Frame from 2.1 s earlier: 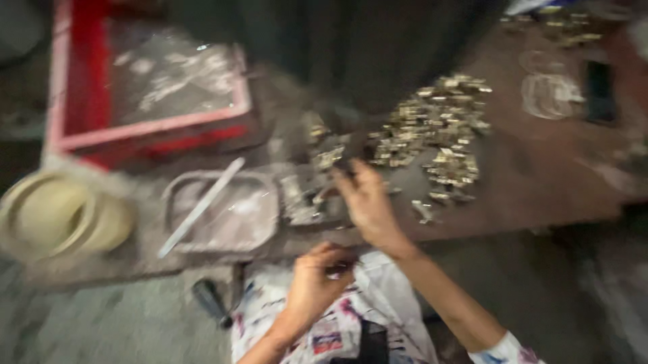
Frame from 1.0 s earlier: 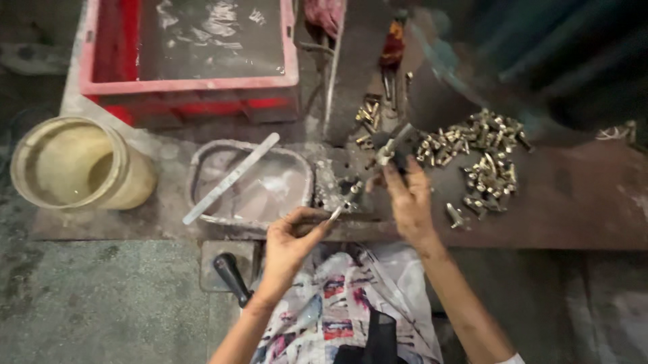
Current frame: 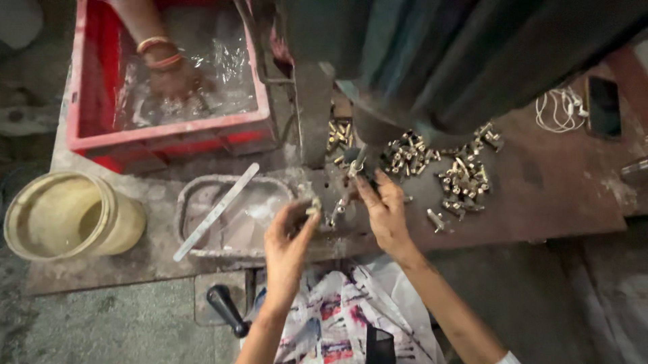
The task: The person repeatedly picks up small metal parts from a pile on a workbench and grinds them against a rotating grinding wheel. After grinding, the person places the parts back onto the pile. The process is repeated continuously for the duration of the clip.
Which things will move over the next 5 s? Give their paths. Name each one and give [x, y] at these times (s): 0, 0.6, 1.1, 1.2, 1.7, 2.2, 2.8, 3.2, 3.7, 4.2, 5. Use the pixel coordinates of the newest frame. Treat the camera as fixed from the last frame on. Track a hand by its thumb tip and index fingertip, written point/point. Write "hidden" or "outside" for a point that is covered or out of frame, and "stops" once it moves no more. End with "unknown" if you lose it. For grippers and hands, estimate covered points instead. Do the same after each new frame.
black part holder: [367, 174] [363, 189] [351, 242] [352, 195] [368, 175] [363, 184] [376, 166] [362, 167] [358, 168] [361, 170] [364, 165]
brass valve body: [355, 167] [351, 182] [323, 240] [232, 113] hidden hidden hidden hidden hidden hidden hidden
brass valve body: [339, 206] [339, 206] [339, 206] [342, 200] [360, 166] [339, 174] [358, 167] [349, 163] [348, 161] [350, 166] [352, 159]
brass valve body: hidden hidden hidden hidden hidden hidden [355, 193] [341, 204] stops
small brass pin: hidden hidden hidden hidden hidden hidden hidden hidden hidden [268, 234] [325, 214]
left hand: [316, 219]/[311, 203] [332, 202]/[344, 177] [305, 236]/[311, 225] [234, 196]/[227, 176] [349, 180]/[347, 157] [391, 197]/[389, 190] [348, 228]/[355, 208] [425, 177]/[426, 169] [270, 241]/[277, 226] [269, 235]/[271, 228] [327, 225]/[322, 213]
right hand: [359, 179]/[353, 168] [358, 192]/[357, 181] [364, 244]/[353, 229] [362, 219]/[349, 205] [360, 184]/[356, 172] [352, 187]/[360, 186] [361, 174]/[353, 166] [355, 175]/[363, 160] [353, 173]/[344, 170] [353, 178]/[345, 171] [352, 175]/[346, 163]

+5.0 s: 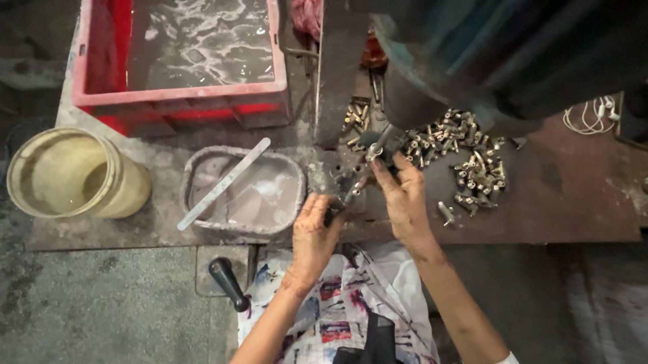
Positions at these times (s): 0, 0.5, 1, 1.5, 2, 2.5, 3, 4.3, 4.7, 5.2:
black part holder: [386, 159] [384, 164] [380, 165] [374, 198] [374, 195] [376, 169] [374, 172] [398, 145] [390, 157] [385, 163]
brass valve body: [375, 152] [374, 158] [370, 160] [363, 197] [302, 153] hidden hidden hidden hidden hidden
brass valve body: [356, 189] [356, 189] [356, 189] [356, 189] [362, 175] [369, 161] [355, 167] [382, 146] [373, 154] [375, 157]
small brass pin: [339, 205] [329, 212] [318, 218] hidden hidden hidden hidden hidden hidden hidden
left hand: [341, 217]/[337, 205] [344, 191]/[342, 175] [324, 226]/[316, 206] [342, 184]/[361, 153] [281, 191]/[283, 180] [363, 184]/[365, 158] [392, 208]/[397, 192] [345, 210]/[355, 185] [400, 222]/[400, 210] [268, 233]/[278, 216]
right hand: [373, 168]/[367, 155] [374, 172]/[367, 162] [371, 172]/[365, 163] [366, 194]/[363, 179] [370, 223]/[364, 207] [367, 185]/[364, 174] [361, 172]/[373, 161] [388, 163]/[373, 148] [377, 163]/[368, 154] [377, 167]/[374, 153]

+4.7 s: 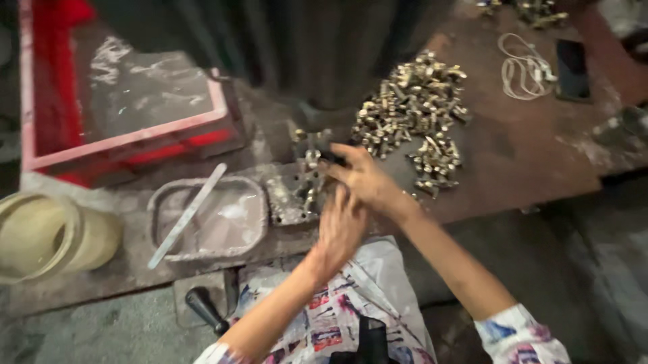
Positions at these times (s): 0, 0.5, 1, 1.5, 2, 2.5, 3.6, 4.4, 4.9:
black part holder: [330, 158] [324, 164] [320, 167] [319, 163] [324, 167] [324, 169] [326, 237] [329, 173] [331, 155]
brass valve body: [312, 159] [225, 173] [200, 173] [218, 165] [253, 162] [265, 152] [266, 241] hidden hidden
brass valve body: [310, 194] [310, 194] [310, 194] [310, 194] [310, 194] [310, 194] [310, 194] [316, 166] [317, 161]
small brass pin: hidden hidden [263, 234] [291, 216] [286, 217] [280, 218] hidden hidden hidden
left hand: [364, 217]/[363, 206] [231, 256]/[239, 237] [251, 243]/[259, 233] [296, 227]/[290, 216] [296, 192]/[295, 178] [286, 229]/[275, 209] [303, 238]/[307, 223] [304, 183]/[292, 159] [351, 183]/[350, 168]
right hand: [318, 166]/[309, 159] [318, 170]/[312, 157] [316, 171]/[309, 164] [310, 169]/[304, 161] [315, 171]/[308, 164] [314, 173]/[307, 164] [332, 246]/[320, 232] [318, 178]/[314, 166] [328, 170]/[319, 156]

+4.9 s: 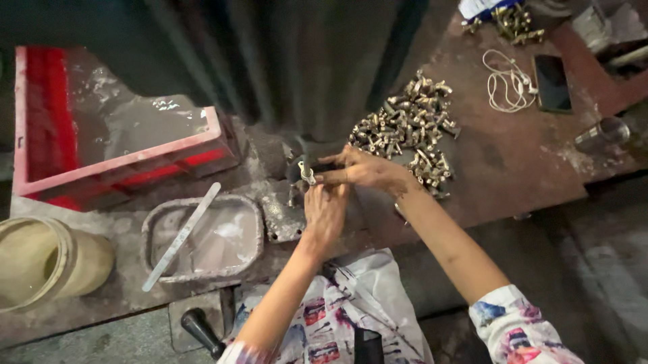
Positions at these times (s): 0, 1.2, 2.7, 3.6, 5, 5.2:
black part holder: [320, 166] [307, 167] [307, 178] [306, 178] [315, 246] [308, 201]
brass valve body: [306, 172] [293, 162] [288, 175] [290, 176] [292, 250] [194, 161]
left hand: [341, 192]/[340, 178] [355, 178]/[359, 161] [274, 251]/[269, 241] [284, 201]/[280, 193] [292, 250]/[292, 235] [207, 227]/[208, 212]
right hand: [317, 181]/[308, 167] [294, 179]/[310, 168] [298, 181]/[291, 173] [300, 183]/[292, 176] [308, 252]/[308, 237] [313, 227]/[304, 215]

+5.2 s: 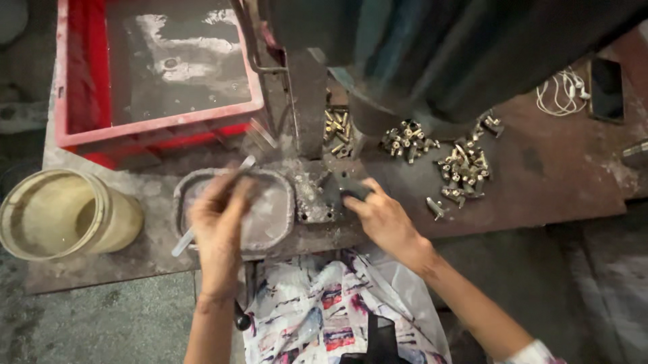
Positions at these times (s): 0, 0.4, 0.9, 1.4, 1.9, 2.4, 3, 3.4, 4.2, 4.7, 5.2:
black part holder: [353, 190] [356, 174] [370, 171] [357, 157] [364, 153] [356, 153] [369, 160] [363, 166] stops
brass valve body: [339, 189] [347, 168] [375, 157] [363, 154] [382, 142] [368, 144] [353, 159] [342, 165] [340, 158] [345, 160] [348, 159]
small brass pin: hidden hidden hidden hidden hidden hidden hidden [273, 237] [319, 211] [313, 214] [308, 217]
left hand: [265, 203]/[266, 188] [341, 190]/[338, 169] [362, 177]/[359, 150] [421, 202]/[440, 176] [361, 212]/[358, 199] [444, 154]/[445, 152] [264, 243]/[270, 228] [268, 238]/[274, 231] [325, 223]/[323, 210] [313, 196]/[312, 168] [311, 229]/[303, 211]
right hand: [355, 217]/[348, 204] [346, 188]/[341, 179] [360, 172]/[354, 163] [349, 168]/[356, 148] [357, 160]/[361, 146] [354, 159]/[361, 144] [358, 169]/[353, 163] [356, 170]/[347, 165] [349, 166]/[343, 157] [350, 170]/[344, 161] [350, 172]/[342, 163]

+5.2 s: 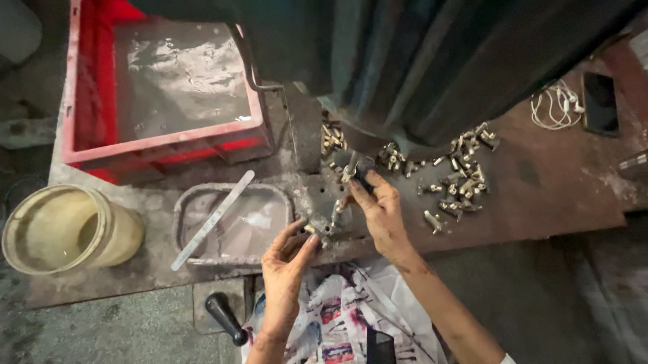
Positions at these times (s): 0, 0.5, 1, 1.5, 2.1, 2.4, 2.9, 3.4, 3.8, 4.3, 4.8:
black part holder: [361, 175] [361, 178] [350, 201] [356, 204] [365, 187] [359, 174] [359, 170] [357, 177] [361, 171] [361, 174] [356, 171]
brass valve body: [348, 173] [349, 176] [338, 199] [174, 53] hidden hidden hidden hidden hidden hidden hidden
brass valve body: [339, 207] [339, 207] [339, 207] [339, 207] [341, 178] [350, 165] [344, 168] [341, 175] [350, 165] [348, 170] [344, 166]
brass valve body: hidden hidden hidden hidden hidden hidden [341, 197] [330, 211] stops
small brass pin: [310, 230] [308, 191] hidden hidden hidden hidden hidden hidden hidden hidden hidden
small brass pin: hidden hidden hidden hidden hidden hidden hidden hidden hidden [273, 238] [316, 228]
left hand: [313, 241]/[305, 223] [314, 221]/[297, 194] [317, 208]/[315, 191] [305, 210]/[306, 194] [354, 226]/[354, 213] [432, 192]/[444, 179] [343, 202]/[348, 195] [420, 222]/[420, 206] [264, 246]/[267, 234] [267, 242]/[269, 233] [315, 245]/[312, 236]
right hand: [352, 185]/[344, 176] [355, 185]/[347, 176] [350, 224]/[350, 209] [353, 218]/[353, 200] [353, 188]/[349, 184] [346, 184]/[357, 167] [351, 179]/[344, 163] [346, 188]/[340, 181] [352, 179]/[346, 180] [352, 182]/[344, 173] [347, 179]/[339, 171]

